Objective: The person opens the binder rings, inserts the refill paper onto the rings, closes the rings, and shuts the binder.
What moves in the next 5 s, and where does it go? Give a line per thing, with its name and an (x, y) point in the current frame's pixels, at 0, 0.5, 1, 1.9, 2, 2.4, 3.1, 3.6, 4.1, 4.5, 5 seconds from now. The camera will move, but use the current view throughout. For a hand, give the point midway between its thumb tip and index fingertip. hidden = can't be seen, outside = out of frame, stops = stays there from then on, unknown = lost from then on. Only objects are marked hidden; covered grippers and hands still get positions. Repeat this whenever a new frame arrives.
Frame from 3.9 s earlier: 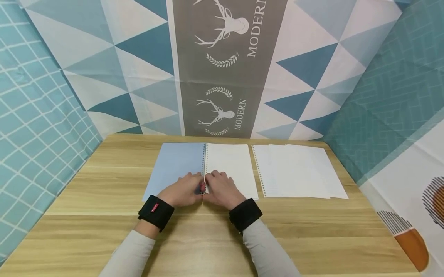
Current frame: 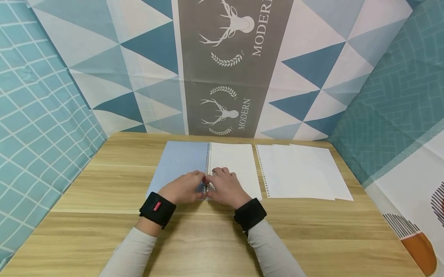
left hand: (202, 192) (199, 192) (199, 193) (199, 193) (199, 194) (203, 187) (206, 152) (206, 156) stops
right hand: (200, 191) (204, 191) (204, 192) (205, 192) (205, 192) (204, 184) (208, 152) (207, 160) stops

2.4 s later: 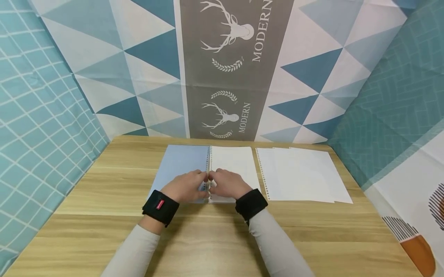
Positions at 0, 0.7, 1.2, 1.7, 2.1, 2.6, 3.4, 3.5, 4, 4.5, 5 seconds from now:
left hand: (204, 190) (207, 155) (207, 159) (207, 159) (205, 157) (205, 158) (205, 159) (205, 158) (206, 158) (207, 158) (205, 152)
right hand: (205, 186) (209, 155) (208, 162) (206, 161) (206, 160) stops

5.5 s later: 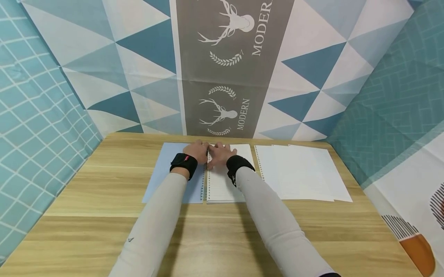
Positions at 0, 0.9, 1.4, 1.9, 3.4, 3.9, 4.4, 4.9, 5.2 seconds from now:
left hand: (202, 151) (203, 150) (203, 150) (202, 154) (206, 152) (205, 154) (206, 159) (203, 171) (204, 171)
right hand: (203, 156) (203, 155) (203, 155) (202, 156) (201, 161) (200, 161) (208, 167) (217, 178) (218, 178)

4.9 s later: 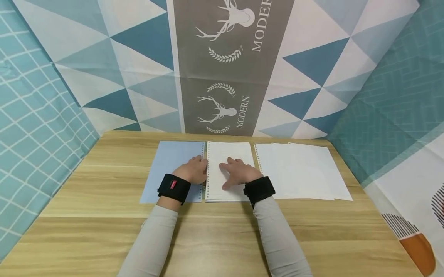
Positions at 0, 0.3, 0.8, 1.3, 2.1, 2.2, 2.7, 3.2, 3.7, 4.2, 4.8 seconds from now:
left hand: (202, 170) (203, 170) (202, 170) (202, 168) (215, 162) (217, 158) (227, 159) (238, 164) (253, 178) (261, 193) (258, 204)
right hand: (216, 177) (217, 177) (215, 183) (214, 186) (222, 167) (227, 160) (243, 154) (258, 149) (285, 145) (311, 159) (336, 178)

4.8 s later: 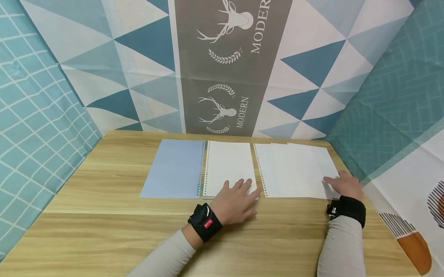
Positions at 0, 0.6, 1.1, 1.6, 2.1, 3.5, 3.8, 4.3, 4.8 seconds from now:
right hand: (333, 177) (333, 186) (334, 186) (334, 185) (341, 183) (337, 177) (334, 176) stops

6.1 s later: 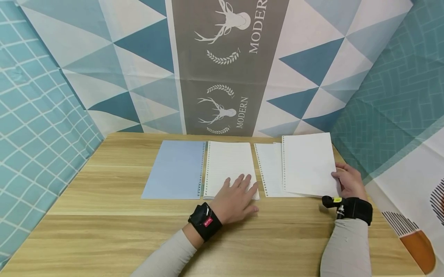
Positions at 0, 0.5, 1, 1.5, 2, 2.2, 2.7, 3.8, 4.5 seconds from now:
white punched refill sheet: (309, 164) (308, 161) (305, 156) (303, 151) (300, 147) (299, 147) (298, 144) (292, 141) (285, 140)
left hand: (255, 197) (250, 187) (243, 178) (234, 168) (228, 162) unknown
right hand: (329, 169) (329, 165) (326, 161) (325, 157) (322, 153) (321, 153) (320, 151) (315, 147) (307, 145)

